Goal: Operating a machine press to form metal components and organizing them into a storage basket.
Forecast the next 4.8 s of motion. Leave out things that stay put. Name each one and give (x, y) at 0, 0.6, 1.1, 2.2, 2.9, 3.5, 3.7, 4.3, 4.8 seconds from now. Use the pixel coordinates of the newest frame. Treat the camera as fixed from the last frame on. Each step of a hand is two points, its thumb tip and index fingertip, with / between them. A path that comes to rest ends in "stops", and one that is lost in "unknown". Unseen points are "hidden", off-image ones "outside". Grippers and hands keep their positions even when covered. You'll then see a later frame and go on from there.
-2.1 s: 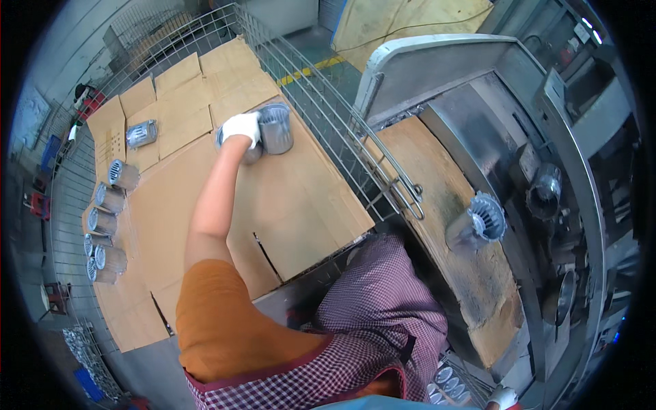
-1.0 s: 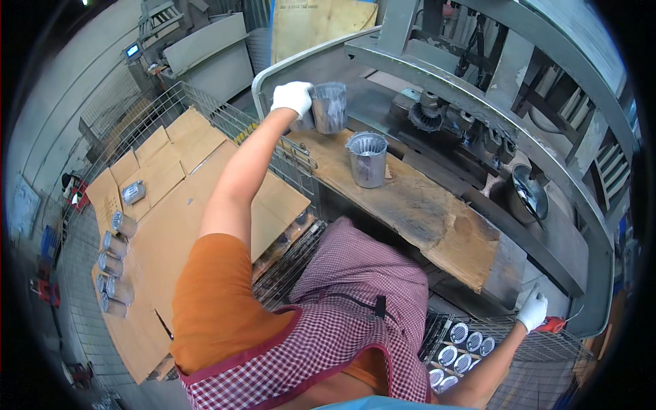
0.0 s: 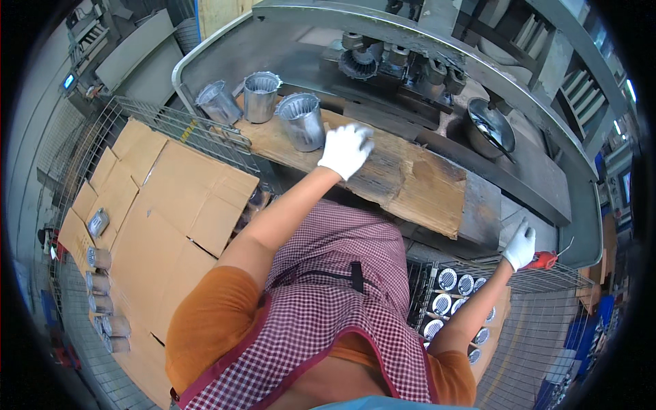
finned metal cup housing: (360, 59) (360, 59) (360, 59) (360, 59) (360, 59) (360, 59) (360, 59) (360, 59) (335, 48)
finned metal cup housing: (425, 80) (425, 80) (425, 80) (425, 80) (425, 80) (425, 80) (425, 80) (441, 78) (397, 158)
left hand: (371, 145)/(367, 135) (371, 152)/(365, 146) (364, 146)/(361, 129) (365, 146)/(362, 117) (376, 157)/(370, 140) (377, 156)/(370, 139) (377, 159)/(369, 147) (377, 159)/(371, 149) (362, 60)/(338, 58)
right hand: (525, 219)/(522, 231) (524, 227)/(522, 235) (522, 219)/(518, 230) (521, 221)/(520, 225) (526, 225)/(526, 230) (526, 223)/(526, 230) (525, 220)/(530, 224) (434, 68)/(443, 69) (401, 147)/(406, 146)

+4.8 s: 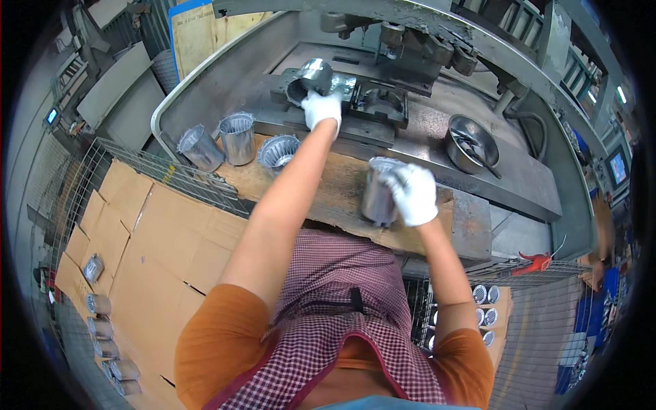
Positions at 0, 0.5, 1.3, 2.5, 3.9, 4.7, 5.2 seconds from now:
finned metal cup housing: (278, 156) (278, 156) (278, 156) (295, 89) (307, 87) stops
finned metal cup housing: (311, 82) (331, 83) (385, 89) (384, 96) stops
finned metal cup housing: (382, 191) (379, 201) (379, 201) (379, 201) (424, 210) (420, 221) (416, 221)
red air blow gun: (534, 264) (534, 264) (534, 264) (534, 264) (456, 265) (435, 262) (428, 266)
left hand: (339, 91)/(315, 90) (331, 87)/(319, 86) (328, 104)/(308, 106) (290, 87)/(294, 83) (431, 229)/(439, 198) (418, 236)/(431, 214) (415, 238)/(424, 211)
right hand: (385, 180)/(391, 178) (389, 185)/(399, 172) (374, 115)/(387, 119) (509, 212)/(514, 213) (447, 266)/(458, 252) (424, 269)/(439, 267) (416, 274)/(430, 268)

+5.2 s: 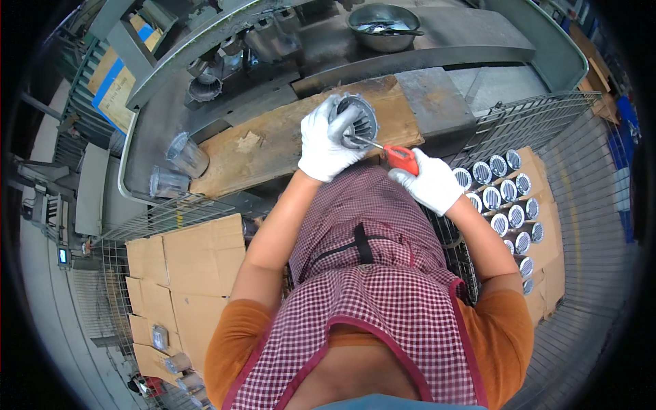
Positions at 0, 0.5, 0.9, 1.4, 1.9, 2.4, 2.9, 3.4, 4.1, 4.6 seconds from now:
finned metal cup housing: (352, 122) (309, 116) (295, 117) (295, 118) (295, 118) (295, 118) (295, 118) (295, 118) (335, 145) (412, 166)
red air blow gun: (402, 159) (499, 74) (527, 101) (522, 103) stops
dark-handled brush: (395, 32) (395, 32) (395, 32) (395, 32) (395, 32) (302, 14) outside (402, 24) (399, 29) (399, 29)
left hand: (370, 139)/(355, 108) (332, 121)/(312, 104) (290, 114)/(263, 105) (264, 133)/(249, 128) (269, 134)/(261, 133) (272, 134)/(264, 133) (267, 134)/(263, 135) (258, 132)/(251, 127) (342, 177)/(323, 158) (399, 206)/(393, 169)
right hand: (393, 173)/(411, 161) (481, 77)/(489, 74) (521, 95)/(545, 98) (487, 84)/(493, 88) (443, 45)/(461, 33) (322, 21)/(321, 13) outside (407, 20)/(416, 20) (432, 115)/(437, 104) (471, 148)/(400, 132)

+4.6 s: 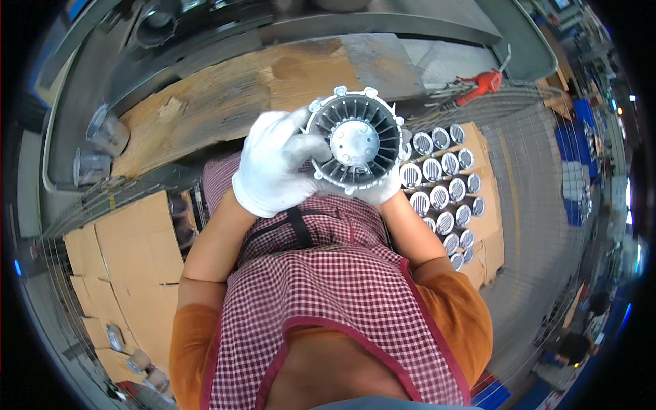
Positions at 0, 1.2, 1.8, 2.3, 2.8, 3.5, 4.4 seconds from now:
finned metal cup housing: (108, 131) (108, 131) (108, 131) (108, 131) (127, 132) (138, 123) (138, 123)
finned metal cup housing: (354, 141) (473, 247) hidden hidden hidden hidden hidden
left hand: (336, 186)/(331, 145) (429, 82)/(446, 69) (441, 107)/(448, 79) (200, 89)/(189, 76) (123, 108)/(122, 111) (104, 194)/(100, 196) (189, 403)/(197, 409)
right hand: (423, 125)/(339, 99) (477, 225)/(488, 234) (475, 105)/(497, 98) (442, 56)/(449, 57) (448, 50)/(454, 51) (441, 43)/(452, 47) (397, 93)/(414, 90)

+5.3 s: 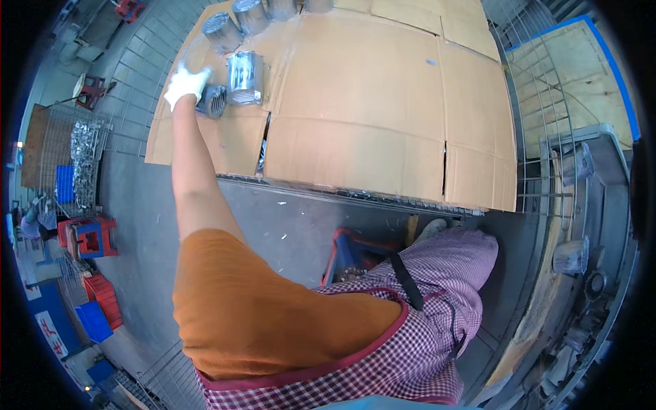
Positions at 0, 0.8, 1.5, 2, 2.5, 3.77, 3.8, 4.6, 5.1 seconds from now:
finned metal cup housing: (244, 78) (260, 81) (607, 185) (602, 198) (579, 205) (586, 209) stops
finned metal cup housing: (210, 100) (240, 76) (623, 167) (611, 177) (592, 177) (586, 174) stops
left hand: (205, 71)/(182, 60) (245, 59)/(245, 58) (615, 141)/(618, 136) (610, 169)/(614, 172) (588, 177)/(592, 180) (536, 298)/(544, 291) (538, 300)/(547, 293) (546, 300)/(559, 295) (547, 289)/(564, 280)
right hand: (508, 365)/(510, 372) outside outside outside outside outside outside outside outside

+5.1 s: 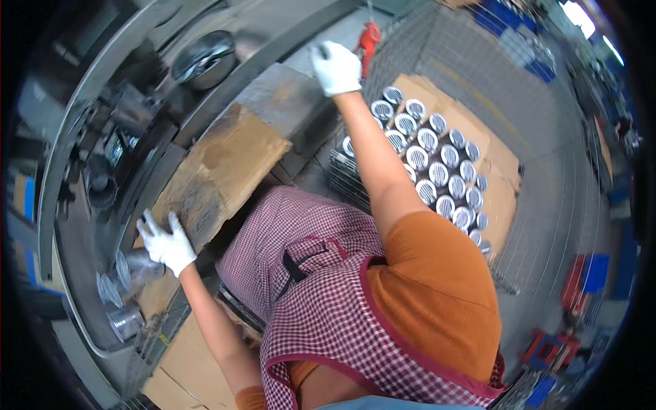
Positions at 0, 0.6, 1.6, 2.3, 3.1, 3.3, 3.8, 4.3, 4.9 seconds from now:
finned metal cup housing: (99, 182) (99, 182) (89, 205) (111, 151) (118, 126) (117, 135) stops
finned metal cup housing: (138, 268) (138, 268) (138, 268) (138, 268) (143, 262) (147, 258) (89, 205) (95, 211) (86, 196)
finned metal cup housing: (133, 111) (133, 111) (159, 182) (181, 196) stops
left hand: (169, 214)/(146, 211) (181, 214)/(172, 214) (99, 187)/(100, 201) (115, 156)/(110, 158) (121, 228)/(132, 253) (128, 244)/(132, 247) (85, 197)/(88, 194) (112, 187)/(105, 200) (98, 194)/(94, 202)
right hand: (312, 49)/(321, 49) (300, 61)/(306, 52) (158, 183)/(160, 174) (142, 163)/(153, 145) (136, 145)/(147, 128) (141, 134)/(154, 120) (318, 46)/(328, 44) (323, 46)/(337, 46) (303, 50)/(313, 59)

